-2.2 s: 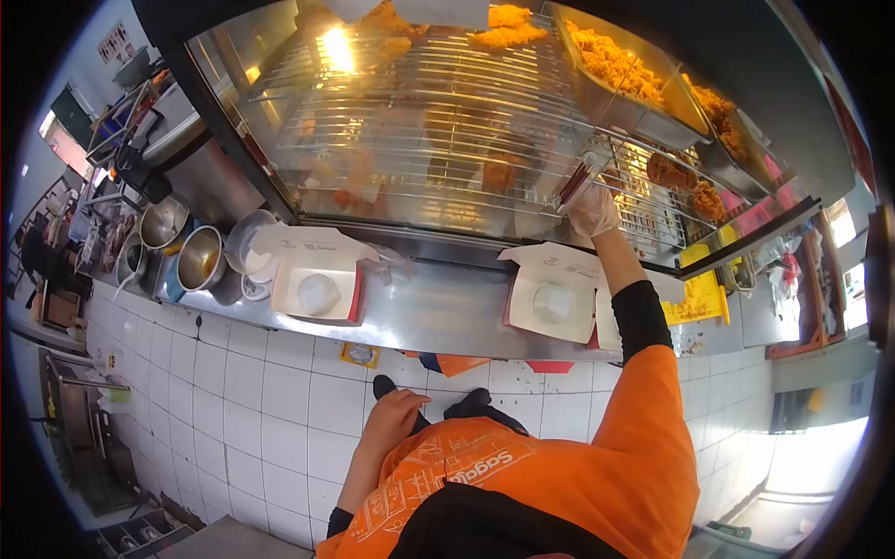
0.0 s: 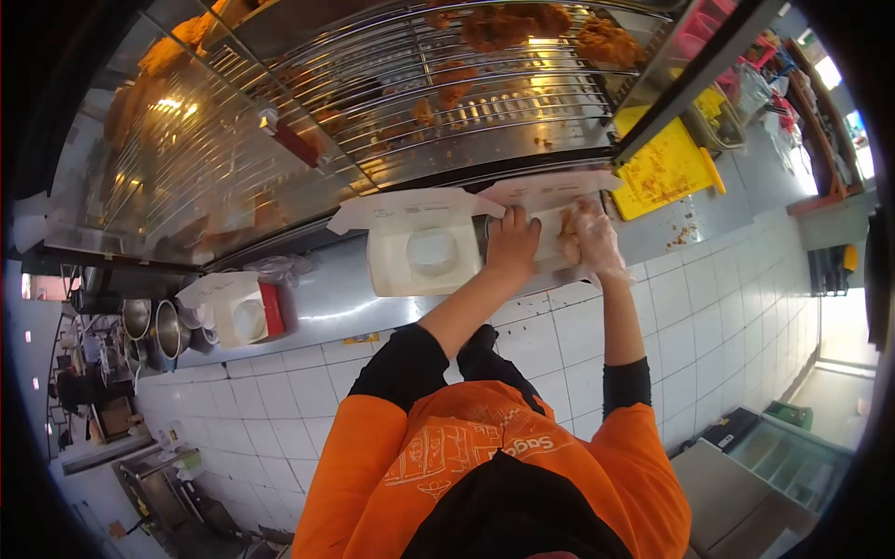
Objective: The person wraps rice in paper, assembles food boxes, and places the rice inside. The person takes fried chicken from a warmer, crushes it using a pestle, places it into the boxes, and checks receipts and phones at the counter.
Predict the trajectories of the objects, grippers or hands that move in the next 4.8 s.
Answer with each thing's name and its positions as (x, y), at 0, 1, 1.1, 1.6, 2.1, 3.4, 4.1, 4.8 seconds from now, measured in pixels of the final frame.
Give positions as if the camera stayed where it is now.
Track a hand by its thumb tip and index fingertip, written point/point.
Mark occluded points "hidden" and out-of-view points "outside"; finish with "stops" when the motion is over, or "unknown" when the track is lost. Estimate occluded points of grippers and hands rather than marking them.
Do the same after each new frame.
red and white food box with shredded chicken: (551, 235) (547, 194) (547, 194) (547, 194) (547, 194) (547, 194) (541, 230) (533, 233)
small fried chicken scrap: hidden (446, 81) (517, 112) (533, 203) (390, 147) (563, 214) (554, 213) hidden
left hand: (531, 255)/(541, 223) (404, 307)/(417, 298) (402, 302)/(417, 295) (418, 319)/(436, 314) (388, 337)/(402, 326) (435, 330)/(454, 320) (474, 286)/(501, 272) (373, 363)/(386, 353)
right hand: (564, 225)/(567, 209) (447, 110)/(440, 101) (508, 133)/(504, 116) (508, 219)/(509, 196) (384, 173)/(383, 151) (567, 233)/(567, 212) (560, 222)/(557, 212) (570, 220)/(566, 208)

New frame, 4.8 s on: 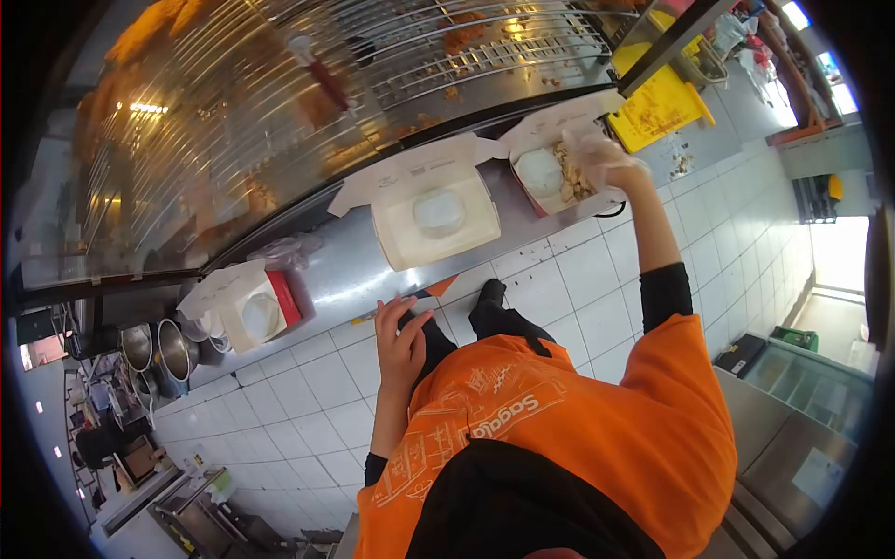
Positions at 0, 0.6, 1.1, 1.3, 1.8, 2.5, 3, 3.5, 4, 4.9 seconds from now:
sliding glass door with red handle: (182, 161) (182, 161) (201, 150) (213, 130) (329, 29) outside stops
left hand: (413, 328)/(427, 314) (193, 321)/(157, 316) (118, 276)/(94, 292) (128, 281)/(98, 285) (208, 334)/(143, 281) (244, 365)/(239, 355) (261, 375)/(262, 365) (266, 361)/(269, 353) (272, 362)/(274, 355) (273, 353)/(277, 348)
right hand: (587, 153)/(579, 143) (599, 144)/(597, 138) (236, 322)/(250, 249) (276, 303)/(268, 279) (194, 218)/(177, 199) (188, 165)/(176, 144) (193, 173)/(180, 154) (198, 165)/(198, 135) (196, 174)/(199, 149) (186, 207)/(177, 187)

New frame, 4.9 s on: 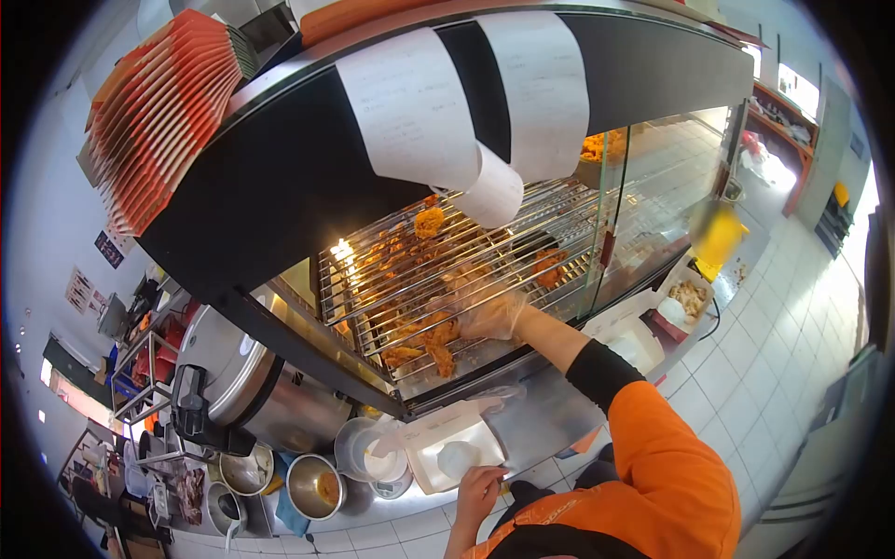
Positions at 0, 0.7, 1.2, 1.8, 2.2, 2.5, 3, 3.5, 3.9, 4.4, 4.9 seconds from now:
sliding glass door with red handle: (657, 203) (657, 203) (657, 203) (631, 195) (576, 207) (599, 213) hidden hidden hidden hidden hidden
fried chicken piece: hidden (480, 286) (615, 316) (788, 248) (735, 184) (685, 157) stops
fried chicken piece: hidden hidden (694, 285) (829, 228) (757, 164) (715, 142) (712, 130) stops
black stone pestle: hidden hidden hidden (674, 179) (674, 179) (674, 179) (665, 162) (662, 142) (658, 166) (651, 154) (644, 168)
left hand: (495, 480)/(506, 472) (496, 470)/(506, 463) (498, 426)/(498, 415) (615, 267)/(622, 248) (580, 284)/(576, 267) (662, 308)/(658, 295) (718, 327)/(711, 316) (723, 338)/(714, 323) (725, 330)/(718, 318) (726, 327)/(721, 316) (730, 324)/(726, 315)
right hand: (466, 326)/(452, 309) (466, 310)/(464, 296) (573, 346)/(578, 318) (772, 274)/(755, 258) (722, 187)/(714, 189) (678, 175)/(672, 169) (670, 157)/(669, 145) (670, 149)/(662, 141) (664, 157)/(655, 153) (660, 153)/(649, 147) (649, 160)/(638, 157)

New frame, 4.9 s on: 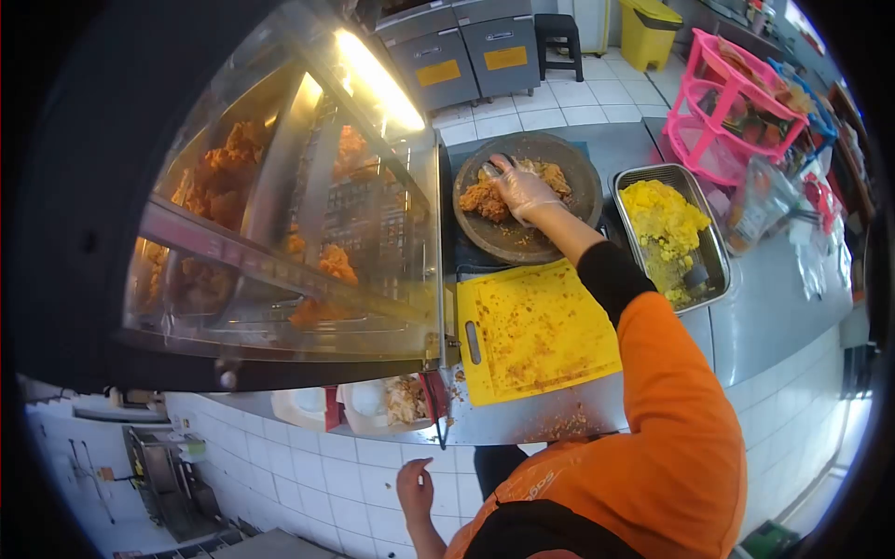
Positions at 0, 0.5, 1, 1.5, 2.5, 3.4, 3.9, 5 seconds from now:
fried chicken piece: (482, 198) (482, 198) (482, 198) (482, 198) (482, 198) (482, 198) (482, 198) (496, 215)
black stone pestle: (499, 169) (494, 143) (479, 149) (499, 190) (505, 180) (501, 168) (521, 322) (534, 329)
left hand: (420, 472)/(426, 461) (427, 493)/(430, 486) (439, 503)/(440, 496) (446, 506)/(447, 498) (460, 503)/(457, 497) (447, 476)/(447, 468) (469, 492)/(468, 484) (459, 490)/(462, 486)
right hand: (486, 165)/(491, 146) (487, 151)/(493, 132) (474, 183)/(474, 156) (491, 200)/(494, 172) (504, 192)/(500, 171) (497, 195)/(500, 177) (542, 347)/(515, 321) (479, 212)/(503, 202)

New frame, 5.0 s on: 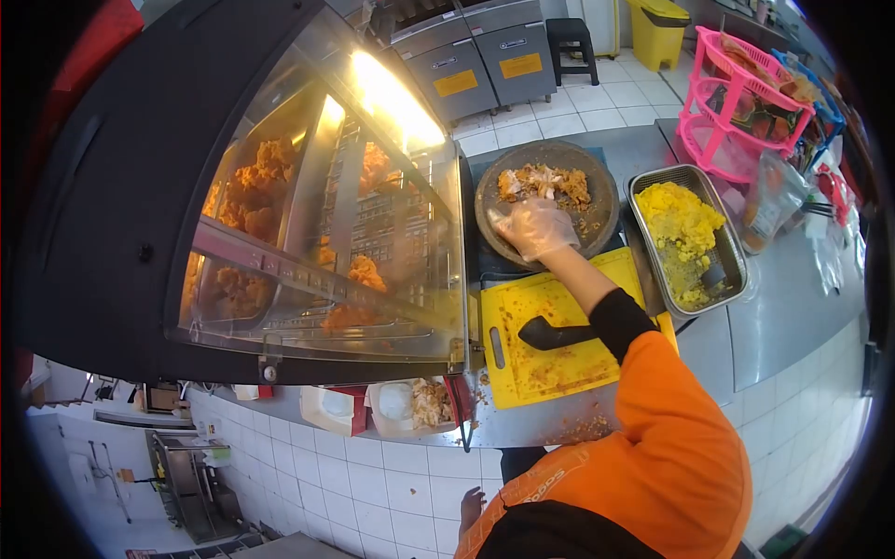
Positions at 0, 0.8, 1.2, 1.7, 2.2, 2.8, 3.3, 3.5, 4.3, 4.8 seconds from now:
red and white food box with rice: (333, 408) (333, 408) (333, 408) (333, 408) (333, 408) (327, 387) (336, 390) stops
fried chicken piece: (515, 224) (514, 235) (529, 232) (526, 343) (304, 429) (330, 396) (350, 398) stops
fried chicken piece: (544, 184) (544, 184) (544, 184) (544, 184) (544, 184) (544, 184) (544, 184) (536, 191) (524, 225) (570, 226)
left hand: (482, 493)/(486, 490) (498, 504)/(496, 498) (505, 497)/(508, 494) (485, 497)/(484, 488) (414, 504)/(409, 497) (321, 404)/(305, 386) (382, 478)/(366, 471) (446, 489)/(440, 481) (495, 496)/(492, 488) (464, 493)/(464, 486)
right hand: (499, 221)/(522, 210) (513, 257)/(496, 232) (521, 236)/(525, 231) (554, 305)/(516, 302) (298, 407)/(293, 411) (329, 402)/(319, 393) (506, 331)/(538, 280) (541, 205)/(556, 173) (522, 239)/(524, 232) (572, 216)/(553, 216)

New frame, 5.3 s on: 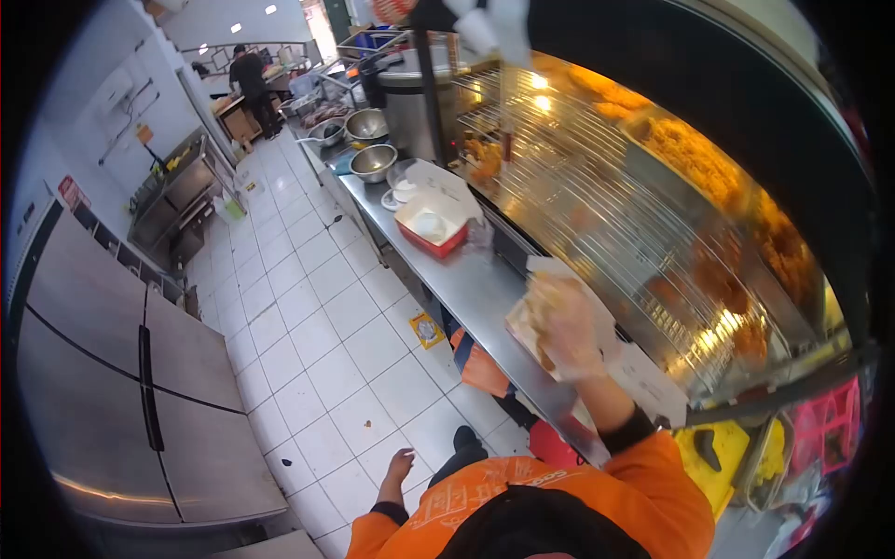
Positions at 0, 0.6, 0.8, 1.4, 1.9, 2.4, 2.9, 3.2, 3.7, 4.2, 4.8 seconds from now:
red and white food box with shredded chicken: (622, 398) (622, 398) (622, 398) (622, 398) (622, 398) (622, 398) (622, 398) (622, 398) (622, 398) (611, 414) outside
red and white food box with rice: (543, 319) (543, 319) (543, 319) (543, 319) (543, 319) (543, 319) (543, 319) (543, 319) (543, 319) (558, 354) (583, 493)
red and white food box with rice: (434, 221) (427, 221) (433, 222) (506, 290) (511, 288) (511, 288) (511, 288) (511, 288) (511, 288) (522, 291) (582, 425)
fried chicken piece: (571, 361) (571, 361) (571, 361) (571, 361) (571, 361) (571, 361) (571, 361) (571, 361) (571, 361) (571, 361) (644, 557)
fried chicken piece: (548, 300) (445, 229) (520, 301) (520, 301) (520, 301) (520, 301) (520, 301) (520, 301) (520, 301) (523, 312) (544, 424)
white paper receipt: (510, 28) (510, 28) (510, 28) (510, 28) (478, 28) (532, 117) (442, 303) (432, 249) (481, 247) (493, 258) hidden
left hand: (415, 456)/(414, 449) (361, 426)/(360, 425) (372, 271)/(364, 258) (475, 270)/(470, 254) (513, 40)/(481, 20) (522, 176)/(501, 157) (431, 283)/(423, 268) (418, 238)/(423, 237) (480, 251)/(476, 248) (491, 267)/(493, 264) (550, 351)/(549, 339)
right hand: (535, 306)/(539, 285) (430, 228)/(438, 221) (433, 239)/(436, 232) (681, 392)/(685, 381) (782, 436)/(781, 431) (777, 356)/(780, 356) (753, 393)/(752, 390) (751, 430)/(755, 423) (581, 364)/(585, 352) (587, 383)/(591, 382) outside/(639, 553)

